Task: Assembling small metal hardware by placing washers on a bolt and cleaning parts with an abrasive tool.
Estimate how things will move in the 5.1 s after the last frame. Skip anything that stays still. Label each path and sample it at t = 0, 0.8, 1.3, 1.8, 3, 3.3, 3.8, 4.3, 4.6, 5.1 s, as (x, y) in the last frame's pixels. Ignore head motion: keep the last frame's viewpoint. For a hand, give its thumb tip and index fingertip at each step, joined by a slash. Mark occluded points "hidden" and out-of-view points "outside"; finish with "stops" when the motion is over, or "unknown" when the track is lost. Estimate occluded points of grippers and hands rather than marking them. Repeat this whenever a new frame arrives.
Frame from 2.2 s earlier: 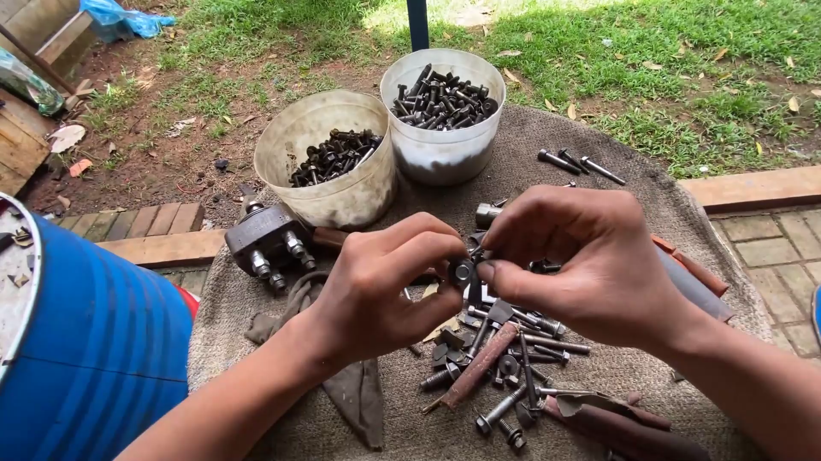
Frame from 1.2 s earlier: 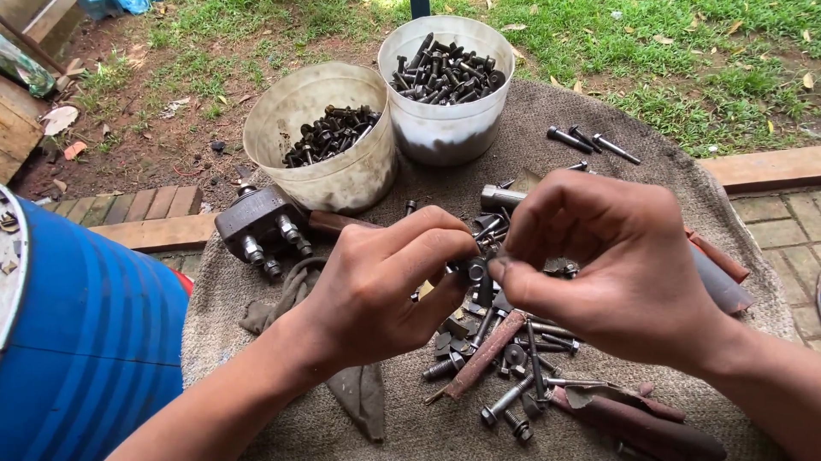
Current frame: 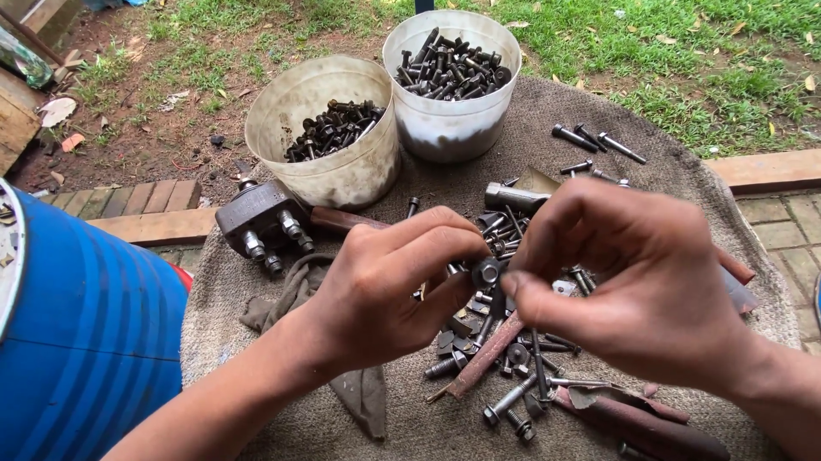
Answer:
hex bolt with washer: (489, 273) (488, 277) (490, 282) (490, 279) (493, 277) (494, 278) (497, 291) stops
small dark sandpaper piece: (500, 293) (502, 290) (505, 295) (505, 297) (504, 296) (507, 296) (508, 318) (513, 317) (517, 303) (513, 310)
left hand: (477, 267)/(481, 252) (474, 272)/(472, 265) (476, 273)/(481, 264) (474, 273)/(480, 261) (480, 276)/(485, 268) (483, 277)/(485, 269) (485, 296)/(492, 281) (489, 293)/(500, 285) stops
right hand: (498, 288)/(517, 276) (503, 273)/(540, 262) (498, 289)/(524, 271) (506, 285)/(550, 275) (507, 281)/(554, 274) (506, 278)/(553, 260) (511, 304)/(569, 287) (518, 304)/(583, 291) (525, 282)/(594, 274) (518, 295)/(580, 296)

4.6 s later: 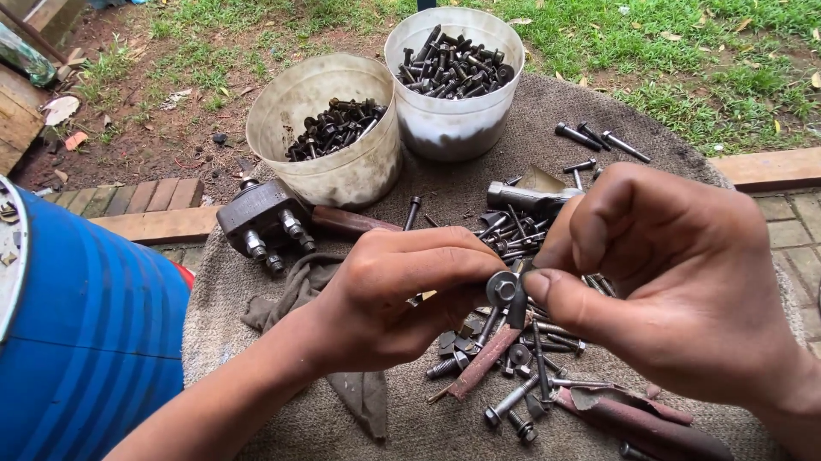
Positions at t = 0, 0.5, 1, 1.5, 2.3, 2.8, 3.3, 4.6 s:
hex bolt with washer: (504, 289) (505, 291) (507, 305) (507, 300) (510, 307) (514, 309) (514, 323) (486, 277)
small dark sandpaper piece: (520, 302) (515, 310) (519, 325) (520, 323) (522, 328) (531, 322) (532, 332) (525, 268)
left hand: (485, 290)/(503, 279) (489, 290)/(507, 283) (486, 313)/(517, 297) (491, 307)/(513, 297) (494, 319)/(515, 301) (499, 320)/(521, 306) (495, 331)/(514, 328) (473, 291)/(501, 280)
right hand: (527, 282)/(598, 273) (521, 295)/(584, 295) (523, 309)/(602, 309) (526, 303)/(594, 302) (526, 312)/(585, 306) (532, 301)/(604, 287) (527, 318)/(598, 299) (516, 291)/(516, 270)

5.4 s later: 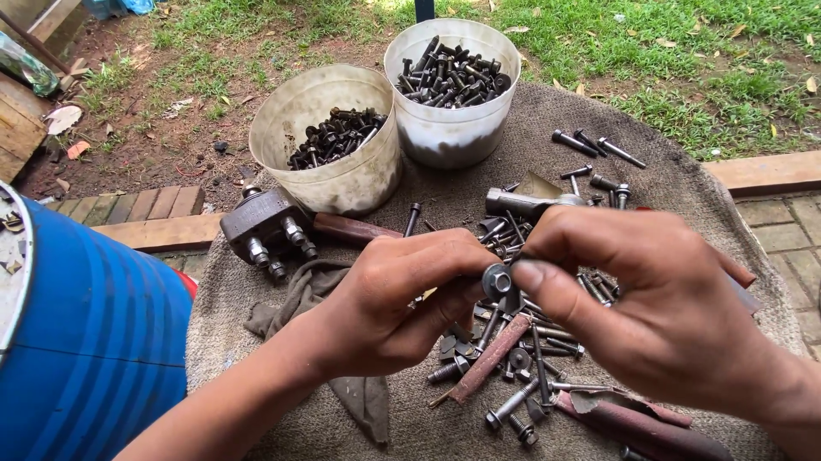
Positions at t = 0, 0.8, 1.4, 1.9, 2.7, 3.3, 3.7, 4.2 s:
hex bolt with washer: (500, 282) (479, 241) (473, 227) (471, 231) (486, 255) (490, 260) (503, 276) (508, 290)
small dark sandpaper piece: (514, 288) (508, 242) (499, 239) (505, 230) (502, 230) (513, 261) (524, 272) (521, 281)
left hand: (486, 289)/(499, 286) (472, 259)/(494, 254) (465, 244)/(490, 237) (464, 249)/(488, 231) (481, 272)/(499, 253) (480, 272)/(496, 250) (488, 281)/(507, 264) (487, 291)/(508, 279)
right hand: (518, 270)/(535, 288) (516, 251)/(530, 237) (493, 256)/(508, 237) (517, 236)/(519, 217) (505, 243)/(511, 220) (528, 283)/(528, 251) (526, 282)/(535, 269) (520, 295)/(519, 285)

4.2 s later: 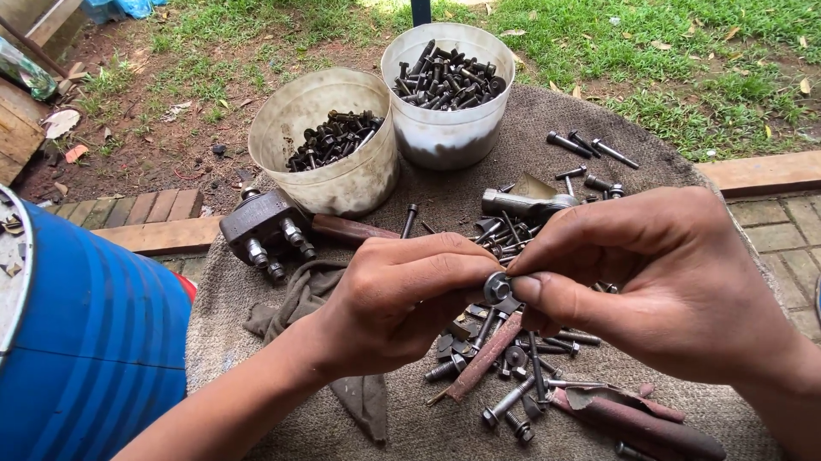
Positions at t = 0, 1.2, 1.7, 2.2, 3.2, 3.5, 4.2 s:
hex bolt with washer: (499, 288) (500, 284) (502, 286) (501, 285) (481, 263) (485, 259) (482, 248)
small dark sandpaper piece: (512, 279) (517, 272) (519, 277) (517, 282) (507, 268) (504, 266) (497, 251)
left hand: (479, 289)/(500, 277) (486, 292)/(504, 277) (486, 291)/(504, 278) (484, 290)/(502, 278) (473, 280)/(491, 266) (477, 268)/(489, 249) (473, 256)/(481, 241)
right hand: (511, 293)/(511, 283) (518, 287)/(525, 276) (517, 287)/(529, 282) (514, 300)/(526, 294) (519, 290)/(525, 271) (505, 285)/(515, 262) (499, 258)/(496, 265)

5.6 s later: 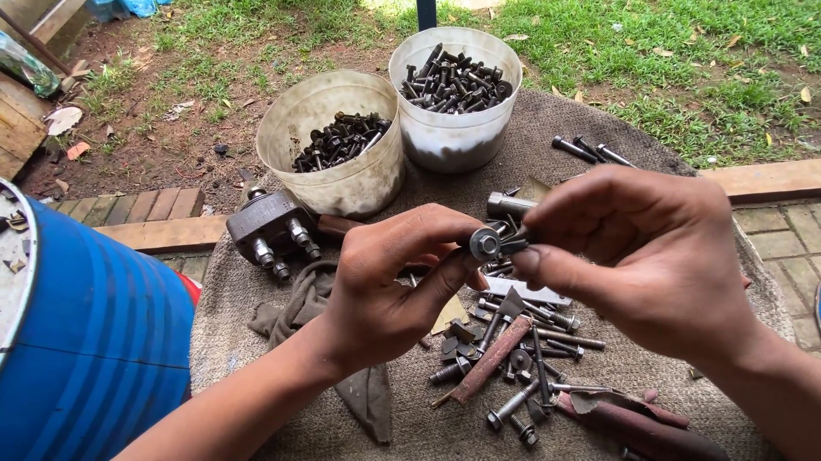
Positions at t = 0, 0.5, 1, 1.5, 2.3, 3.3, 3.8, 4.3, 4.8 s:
hex bolt with washer: (486, 243) (496, 254) (500, 259) (500, 260) (497, 255) (504, 267) stops
small dark sandpaper piece: (514, 246) (508, 267) (514, 267) (518, 259) (513, 259) (523, 265) (516, 282) (518, 264) (517, 279)
left hand: (478, 257)/(489, 241) (489, 265)/(500, 251) (492, 271)/(500, 256) (493, 272)/(502, 254) (489, 267)/(495, 249) (496, 282)/(511, 264) (493, 274)/(505, 263) stops
right hand: (513, 266)/(529, 224) (519, 274)/(515, 251) (517, 269)/(524, 256) (521, 264)/(529, 254) (515, 265)/(520, 255) (527, 268)/(535, 256) (522, 284)/(530, 282) (524, 269)/(528, 261) (522, 280)/(533, 283)

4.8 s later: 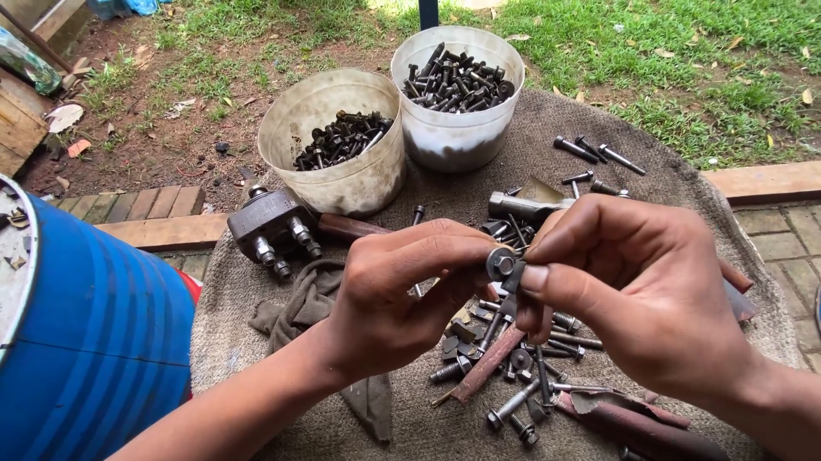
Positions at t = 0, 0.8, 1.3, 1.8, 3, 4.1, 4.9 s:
hex bolt with washer: (503, 264) (508, 284) (509, 286) (504, 278) (503, 272) (497, 267) (499, 277)
small dark sandpaper piece: (516, 277) (527, 277) (523, 294) (519, 287) (515, 286) (513, 285) (511, 294)
left hand: (493, 274)/(501, 258) (487, 287)/(508, 279) (497, 294)/(513, 288) (493, 284)/(506, 278) (491, 281)/(499, 262) stops
right hand: (520, 278)/(532, 281) (536, 282)/(544, 271) (532, 294)/(539, 283) (523, 287)/(533, 282) (522, 287)/(531, 287) (524, 285)/(522, 272) (520, 293)/(523, 284)

